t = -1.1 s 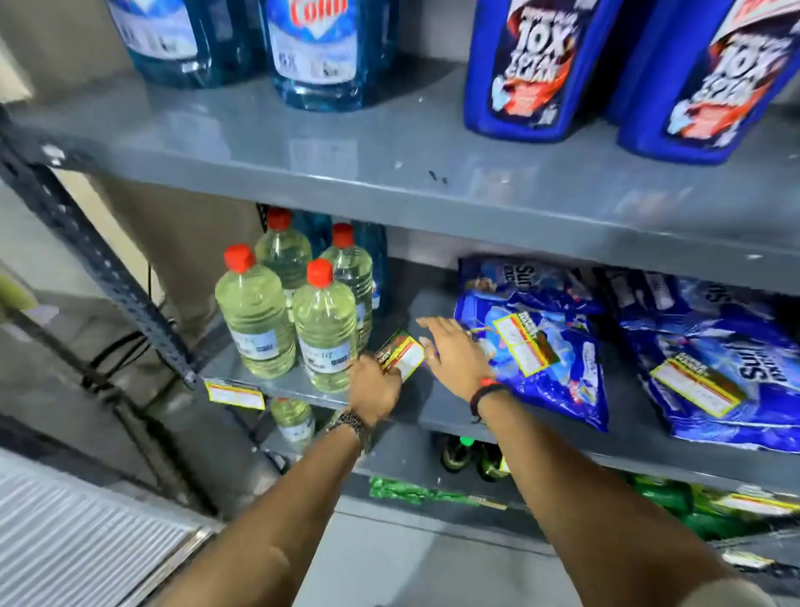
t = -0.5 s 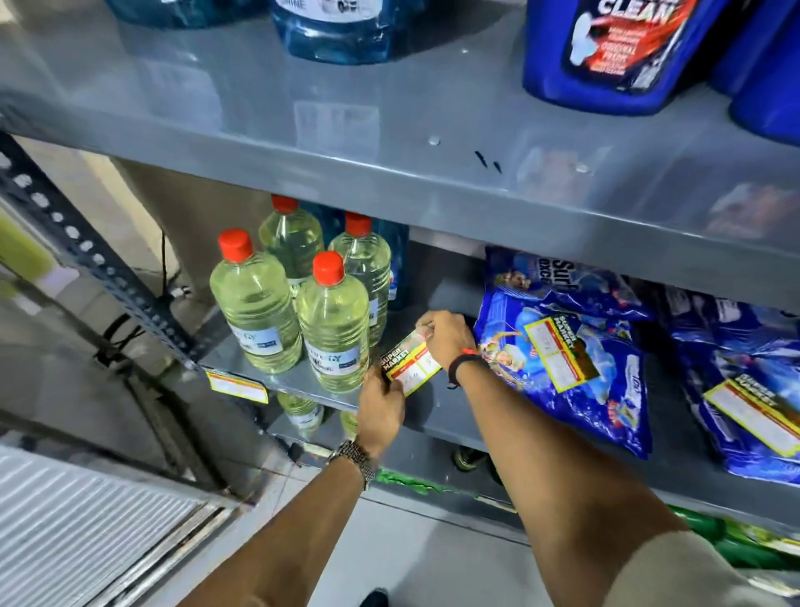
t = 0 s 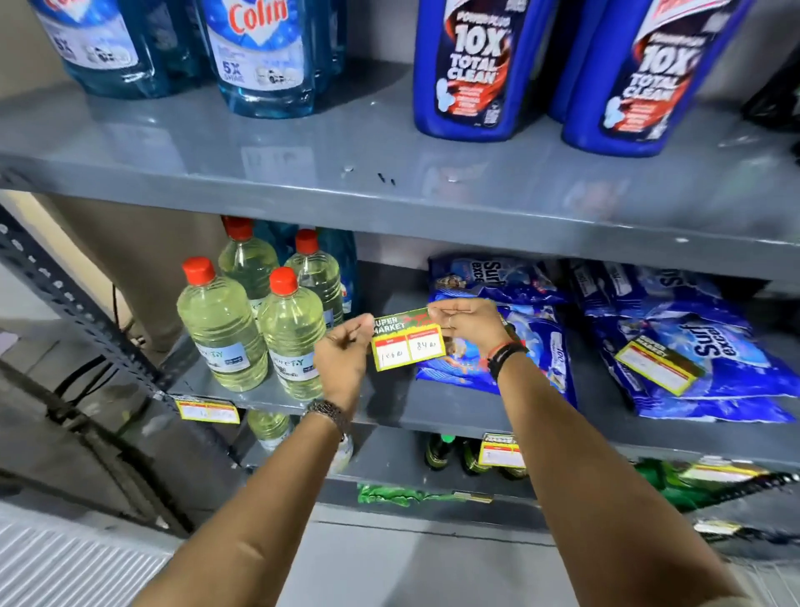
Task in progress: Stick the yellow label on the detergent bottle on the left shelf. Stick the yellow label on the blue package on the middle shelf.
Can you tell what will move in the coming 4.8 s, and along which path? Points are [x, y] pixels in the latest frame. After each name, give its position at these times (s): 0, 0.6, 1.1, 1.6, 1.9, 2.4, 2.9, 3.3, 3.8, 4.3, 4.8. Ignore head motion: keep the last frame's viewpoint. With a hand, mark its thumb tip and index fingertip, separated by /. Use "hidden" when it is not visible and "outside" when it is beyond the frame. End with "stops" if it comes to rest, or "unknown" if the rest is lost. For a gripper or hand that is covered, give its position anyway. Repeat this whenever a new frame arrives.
yellow and green price label: [408, 339] [391, 327] [187, 249] [182, 219] [181, 215] [178, 210] [150, 212] stops
yellow and green price label: [496, 336] [496, 336] [496, 336] [496, 336] [496, 336] [496, 336] [496, 336] [496, 336] [494, 336] [491, 311] [524, 317]
left hand: [370, 322]/[369, 321] [346, 309]/[346, 293] [58, 203]/[43, 185] [56, 158]/[36, 145] [87, 149]/[87, 130] [83, 168]/[69, 123] [407, 331]/[415, 300] [460, 346]/[466, 339] [449, 341]/[450, 331] [459, 288]/[461, 289] [489, 283]/[493, 270]
right hand: [431, 316]/[430, 310] [429, 310]/[428, 298] [175, 215]/[169, 220] [175, 179]/[183, 186] [108, 176]/[181, 147] [213, 183]/[159, 150] [481, 331]/[447, 315] [549, 367]/[539, 354] [518, 337]/[521, 351] [530, 313]/[529, 309] [567, 299]/[573, 297]

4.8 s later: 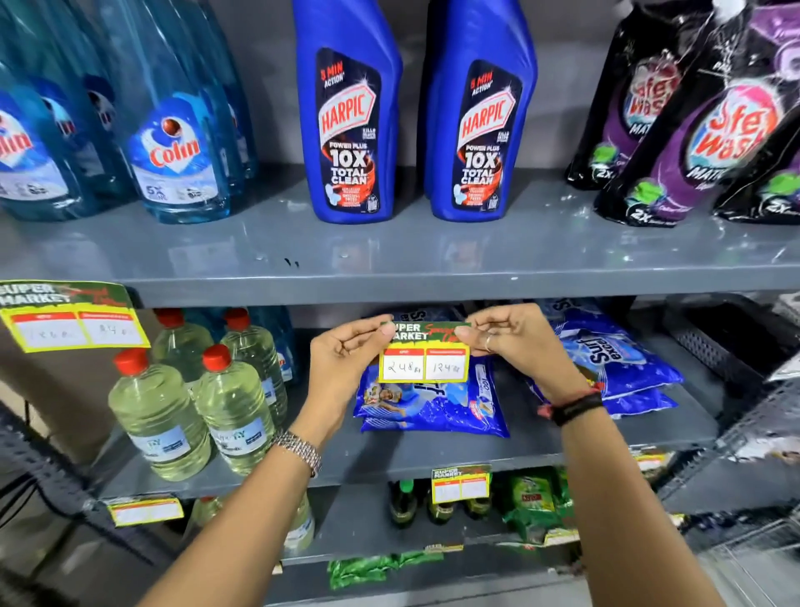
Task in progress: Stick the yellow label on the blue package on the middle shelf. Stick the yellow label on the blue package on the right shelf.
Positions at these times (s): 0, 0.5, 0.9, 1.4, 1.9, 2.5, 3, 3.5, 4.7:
yellow and green price label: [424, 353] [426, 311] stops
yellow and green price label: [564, 376] [564, 376] [564, 376] [564, 376] [564, 376] [564, 376] [566, 374] [580, 366] [772, 298]
left hand: [390, 330]/[391, 319] [396, 278]/[387, 276] [400, 277]/[381, 278] [404, 266]/[407, 253] [452, 347]/[478, 340] [538, 389]/[539, 377] [530, 379]/[532, 371] [558, 341]/[554, 339] [764, 281]/[775, 283]
right hand: [455, 333]/[457, 331] [460, 288]/[473, 292] [462, 282]/[471, 290] [430, 274]/[452, 254] [510, 287]/[477, 263] [626, 391]/[621, 381] [591, 373]/[595, 378] [616, 356]/[614, 356] outside

